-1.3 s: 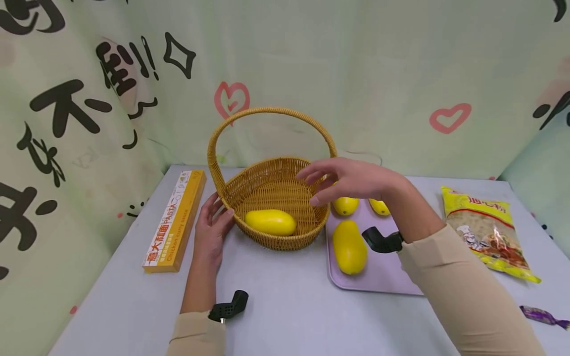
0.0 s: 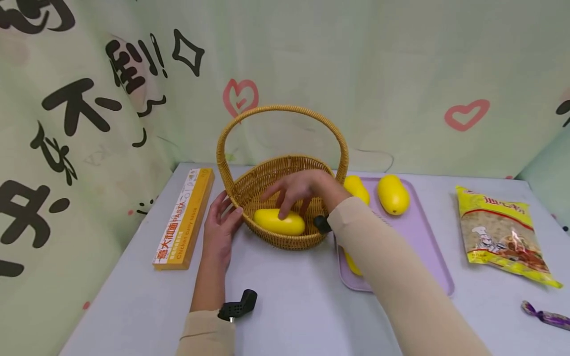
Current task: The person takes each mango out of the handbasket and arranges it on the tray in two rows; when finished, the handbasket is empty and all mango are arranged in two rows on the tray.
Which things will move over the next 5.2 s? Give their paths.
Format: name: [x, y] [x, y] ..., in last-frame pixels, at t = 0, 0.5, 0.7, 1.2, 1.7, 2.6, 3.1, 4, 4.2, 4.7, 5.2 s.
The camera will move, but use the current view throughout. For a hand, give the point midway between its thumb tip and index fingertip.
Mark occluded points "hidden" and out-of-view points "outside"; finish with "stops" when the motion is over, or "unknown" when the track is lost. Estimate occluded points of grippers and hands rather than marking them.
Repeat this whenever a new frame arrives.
yellow mango: [280, 222] [282, 222] [279, 218] [284, 198] [291, 186] [298, 190] [313, 192] [366, 205] [377, 214] [402, 227] [409, 246]
right hand: [278, 209] [278, 214] [277, 207] [284, 187] [294, 172] [301, 174] [318, 174] [371, 188] [382, 194] [404, 208] [410, 227]

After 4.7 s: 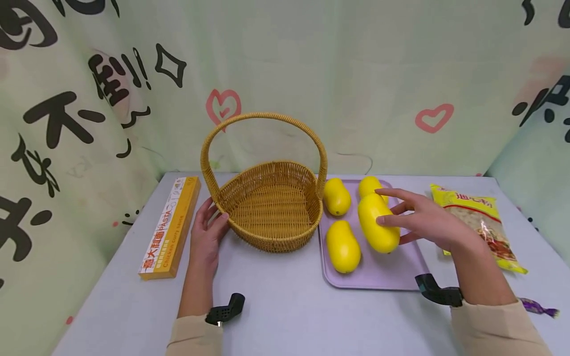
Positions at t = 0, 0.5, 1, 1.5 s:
yellow mango: [379, 223] [387, 241] [386, 246] [387, 247]
right hand: [381, 206] [388, 224] [389, 229] [388, 229]

